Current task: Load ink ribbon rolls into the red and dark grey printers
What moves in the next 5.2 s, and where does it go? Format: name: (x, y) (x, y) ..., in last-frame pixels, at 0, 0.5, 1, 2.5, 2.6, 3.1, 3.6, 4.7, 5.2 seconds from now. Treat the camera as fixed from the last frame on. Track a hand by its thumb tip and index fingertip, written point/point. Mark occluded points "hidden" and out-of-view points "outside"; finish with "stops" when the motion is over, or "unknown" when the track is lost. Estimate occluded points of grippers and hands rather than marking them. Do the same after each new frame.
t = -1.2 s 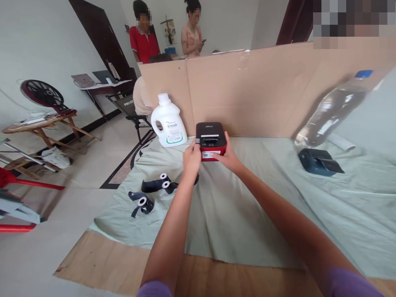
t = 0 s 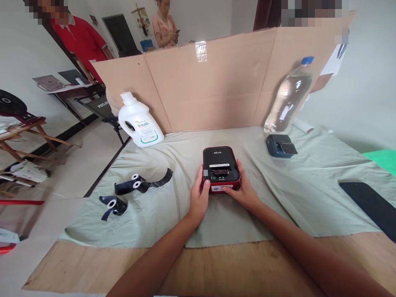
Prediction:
red printer with black lid: (221, 168) (221, 168) (221, 171) (219, 176) (220, 175) (215, 177) (215, 169) (217, 174) (221, 174)
thin black ink ribbon roll: hidden hidden hidden hidden hidden (209, 159) (147, 154) hidden (157, 163)
black ink ribbon roll with white core: (141, 186) (141, 186) (141, 186) (141, 186) (141, 186) (141, 186) (141, 186) (134, 175) (214, 145)
left hand: (207, 179)/(204, 167) (205, 176)/(208, 173) (203, 172)/(206, 175) (202, 175)/(207, 171) (202, 175)/(207, 171) (203, 174)/(209, 172) (205, 176)/(210, 173) (215, 186)/(213, 170) (211, 184)/(210, 173)
right hand: (223, 188)/(238, 160) (224, 187)/(232, 164) (224, 187)/(231, 164) (222, 159)/(216, 158) (221, 163)/(214, 162) (207, 158)/(205, 156) (153, 158)/(153, 155) (136, 175)/(138, 170) (221, 147)/(214, 145)

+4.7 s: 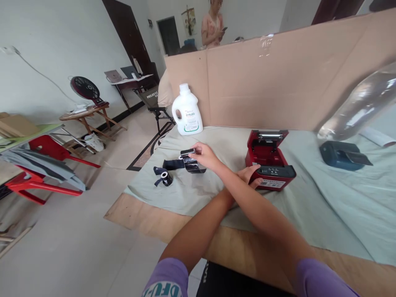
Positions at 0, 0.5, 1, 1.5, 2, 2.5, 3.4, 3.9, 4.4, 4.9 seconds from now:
thin black ink ribbon roll: hidden (203, 149) (203, 149) (203, 149) (203, 149) (203, 149) (203, 149) (203, 149) (203, 146) (200, 161)
black ink ribbon roll with white core: (187, 154) (288, 134) (268, 159) (270, 164) hidden hidden hidden hidden hidden hidden
left hand: (261, 180)/(260, 165) (257, 177)/(255, 167) (257, 180)/(268, 175) (257, 178)/(269, 173) (262, 180)/(273, 177) (260, 177)/(264, 161) (260, 177)/(257, 163) (258, 178)/(254, 162) (209, 145)/(203, 139) (204, 160)/(201, 156)
right hand: (189, 154)/(190, 151) (294, 137)/(277, 136) (270, 156)/(264, 157) (278, 144)/(278, 150) (287, 151)/(287, 138) (287, 159)/(279, 148) (291, 160)/(280, 149) (288, 159)/(278, 149) (289, 161)/(279, 149) (286, 162)/(280, 150)

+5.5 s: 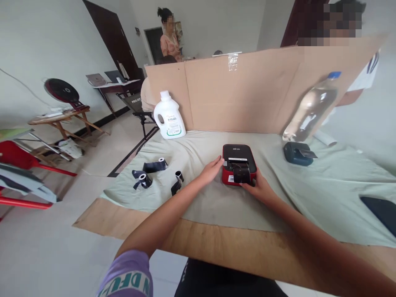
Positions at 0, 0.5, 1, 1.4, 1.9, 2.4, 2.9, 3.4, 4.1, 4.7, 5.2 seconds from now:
red printer with black lid: (239, 165) (182, 141) (175, 141) stops
small dark grey printer: (298, 153) (298, 153) (298, 153) (298, 153) (295, 153) (266, 160) (238, 168) stops
left hand: (223, 159)/(223, 157) (172, 136)/(175, 138) (163, 135)/(164, 134) (229, 194)/(235, 186) unknown
right hand: (241, 182)/(246, 162) (184, 150)/(187, 133) unknown

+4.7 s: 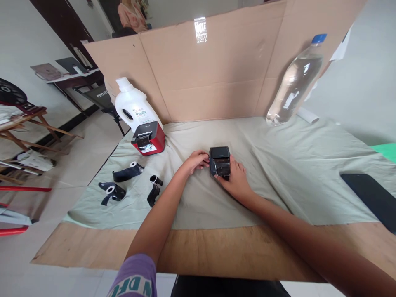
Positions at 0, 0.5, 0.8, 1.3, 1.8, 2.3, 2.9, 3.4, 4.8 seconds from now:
thin black ink ribbon roll: (156, 181) (156, 181) (156, 181) (156, 181) (156, 181) (156, 181) (153, 181) (187, 157) (217, 152)
black ink ribbon roll with white core: hidden hidden (221, 154) (223, 154) (199, 147) (127, 196) (128, 197) stops
left hand: (211, 158)/(209, 158) (213, 154)/(213, 149) (214, 144)/(212, 150) (218, 159)/(222, 156) (195, 150)/(193, 144) (135, 197)/(124, 201) (156, 180)/(151, 174) (188, 160)/(185, 156) (214, 166)/(215, 154)
right hand: (218, 174)/(229, 154) (217, 175)/(229, 155) (217, 175)/(228, 154) (218, 175)/(229, 155) (219, 175)/(229, 155) (218, 174)/(229, 155) (218, 174)/(228, 155) (220, 174)/(220, 163) (220, 152)/(219, 147)

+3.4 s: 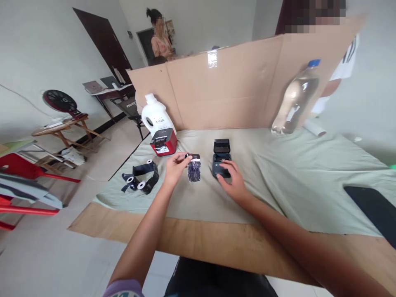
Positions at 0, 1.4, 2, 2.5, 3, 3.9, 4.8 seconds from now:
thin black ink ribbon roll: (193, 157) (219, 156) (215, 157) (214, 160) (208, 157) (221, 157) hidden
left hand: (193, 158)/(191, 156) (216, 168)/(217, 156) (212, 166)/(211, 152) (216, 164)/(211, 152) (215, 163)/(205, 151) (224, 168)/(226, 165) (221, 168)/(226, 166)
right hand: (220, 173)/(220, 163) (222, 155)/(221, 151) (219, 157)/(217, 153) (215, 158)/(214, 155) (213, 160)/(211, 156) (227, 156)/(224, 154) (228, 146)/(227, 140)

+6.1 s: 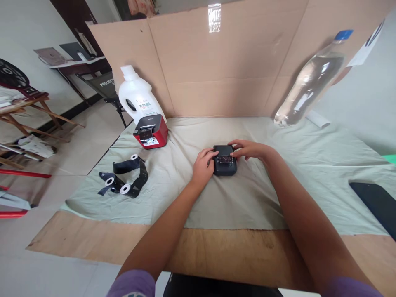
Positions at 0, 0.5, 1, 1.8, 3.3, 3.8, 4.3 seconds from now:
red printer with black lid: (151, 132) (151, 132) (151, 132) (151, 132) (151, 132) (151, 130) (214, 143)
small dark grey printer: (225, 161) (224, 160) (226, 163) (227, 159) (297, 136) stops
left hand: (210, 159)/(219, 152) (209, 161)/(220, 153) (211, 165)/(218, 153) (214, 165)/(217, 154) (167, 133)/(165, 124) unknown
right hand: (231, 155)/(226, 145) (231, 155)/(228, 149) (236, 163)/(233, 157) (218, 171)/(236, 153) (258, 142)/(287, 124) (153, 142)/(161, 120) (214, 160)/(233, 133)

